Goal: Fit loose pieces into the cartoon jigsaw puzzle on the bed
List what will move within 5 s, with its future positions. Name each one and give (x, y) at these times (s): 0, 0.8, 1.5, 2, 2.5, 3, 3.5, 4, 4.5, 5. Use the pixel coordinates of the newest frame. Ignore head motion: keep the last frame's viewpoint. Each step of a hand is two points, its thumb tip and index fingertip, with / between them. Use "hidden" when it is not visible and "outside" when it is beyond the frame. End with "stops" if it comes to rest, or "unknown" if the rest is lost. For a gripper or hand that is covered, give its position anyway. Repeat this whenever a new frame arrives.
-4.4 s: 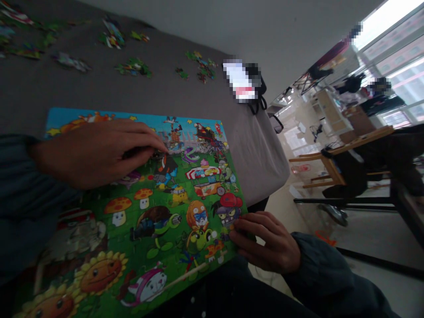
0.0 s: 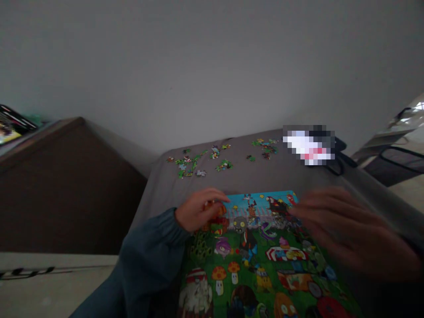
red and white puzzle piece: (170, 160) (170, 159) (168, 170) (186, 273) (198, 273) (205, 290) (198, 306) (192, 297) (189, 287) (189, 287)
gray and purple puzzle piece: (201, 173) (201, 173) (201, 173) (201, 173) (201, 173) (201, 173) (201, 173) (201, 173) (201, 173) (211, 174)
left hand: (218, 201)/(227, 201) (177, 159)/(172, 154) (177, 168)/(174, 166) (205, 270)/(199, 262) (187, 273)/(184, 263) (200, 290)/(201, 281) (195, 315)/(194, 314) (190, 316)/(189, 306) (189, 211)/(183, 211) (215, 178)/(210, 176)
right hand: (302, 228)/(286, 215) (272, 182)/(264, 183) (272, 184)/(264, 186) (271, 190)/(260, 194) (271, 191)/(262, 195) (270, 193)/(262, 196) (270, 194)/(262, 196) (270, 194)/(261, 197) (270, 193)/(260, 198) (268, 187)/(259, 189)

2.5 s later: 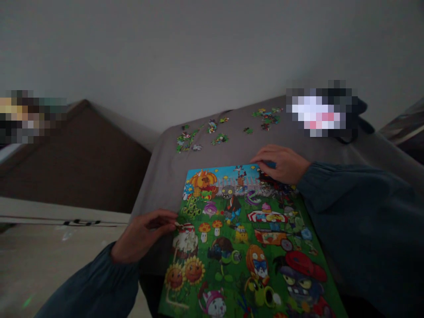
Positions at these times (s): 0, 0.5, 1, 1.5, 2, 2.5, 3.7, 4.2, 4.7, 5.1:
red and white puzzle piece: (184, 226) (187, 238) (182, 248) (181, 242) (179, 236) (179, 236) hidden hidden hidden hidden
left hand: (176, 226)/(176, 220) (186, 238)/(188, 233) (182, 254)/(182, 253) (179, 255)/(179, 248) (181, 181)/(178, 181) (207, 152)/(203, 151) (266, 209)/(264, 195) (262, 206)/(265, 194) (260, 210)/(267, 194) (256, 207)/(261, 194)
right hand: (258, 162)/(250, 167) (257, 164)/(251, 167) (257, 165)/(251, 168) (257, 165)/(250, 169) (257, 164)/(247, 169) (257, 159)/(249, 162) (263, 148)/(255, 150) (280, 132)/(271, 131) (267, 131)/(267, 125) (265, 131)/(267, 130)

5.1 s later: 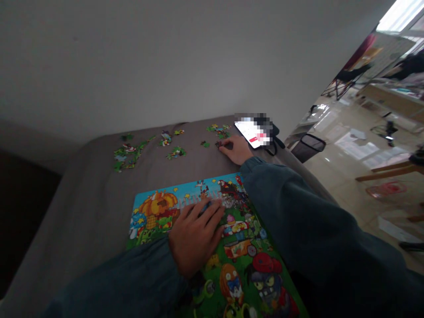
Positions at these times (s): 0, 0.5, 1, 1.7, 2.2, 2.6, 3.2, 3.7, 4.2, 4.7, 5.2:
dark brown puzzle piece: (219, 144) (226, 190) (224, 184) (229, 187) (227, 187) stops
dark red patterned puzzle piece: hidden hidden (225, 133) (225, 133) (225, 133) (225, 133) (225, 133) (225, 133) (225, 133) (216, 138) (216, 144)
left hand: (223, 224)/(226, 209) (207, 220)/(215, 206) (186, 208)/(189, 194) (187, 211)/(192, 197) (187, 210)/(192, 196) stops
right hand: (220, 147)/(221, 146) (231, 191)/(224, 194) (229, 188)/(222, 186) (234, 188)/(231, 188) (232, 190)/(230, 190) (232, 183)/(222, 183) (229, 191)/(210, 180) (225, 188)/(215, 166) (223, 147)/(221, 135) (220, 142)/(217, 137) (215, 149)/(215, 142)

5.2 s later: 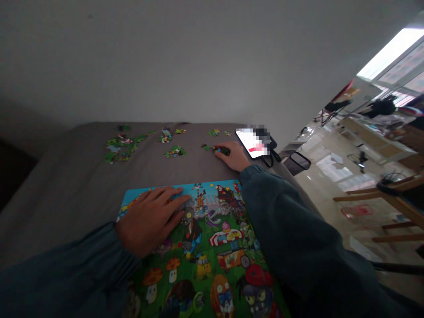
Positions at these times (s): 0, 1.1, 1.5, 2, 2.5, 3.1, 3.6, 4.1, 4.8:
dark red patterned puzzle piece: (217, 149) (222, 187) (224, 187) (223, 191) (225, 194) (227, 196) stops
green patterned puzzle piece: hidden (187, 201) (188, 200) (189, 201) (201, 206) (207, 287) (201, 305) (197, 304) (195, 305)
left hand: (182, 210)/(188, 201) (195, 204)/(190, 201) (195, 205)/(191, 202) (194, 202)/(192, 196) (198, 214)/(203, 191) (188, 265)/(197, 209) (187, 269)/(198, 211) (188, 267)/(199, 211) (184, 266)/(196, 208)
right hand: (216, 154)/(215, 147) (224, 185)/(219, 186) (221, 186)/(223, 186) (221, 186)/(222, 175) (202, 210)/(191, 190) (212, 294)/(204, 298) (209, 311)/outside outside/(188, 305) (204, 288)/(193, 279)

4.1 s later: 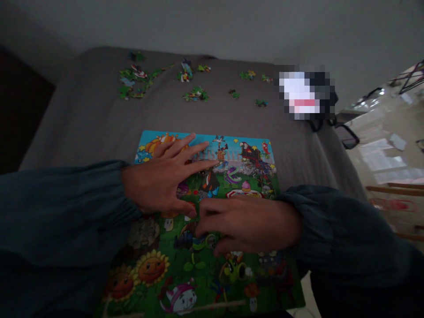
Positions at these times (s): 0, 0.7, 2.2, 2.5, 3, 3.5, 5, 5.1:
green and white puzzle piece: (197, 94) (197, 94) (193, 94) (271, 275) (258, 271) (264, 271) (259, 271) (267, 273)
left hand: (199, 210)/(215, 164) (195, 209)/(212, 160) (214, 111)/(197, 114) (239, 269)/(250, 263) (227, 270)/(239, 262) (237, 265)/(241, 267) (216, 308)/(243, 272) (222, 299)/(249, 271)
right hand: (215, 255)/(197, 239) (215, 231)/(204, 221) (239, 129)/(232, 129) stops

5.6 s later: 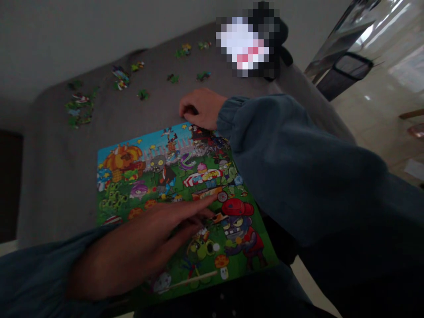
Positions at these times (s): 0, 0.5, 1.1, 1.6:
orange patterned puzzle piece: (217, 217) (219, 213) (217, 197) (208, 187)
left hand: (199, 224)/(222, 193) (207, 229)/(223, 210) (214, 210)/(203, 203) (196, 199)/(206, 190)

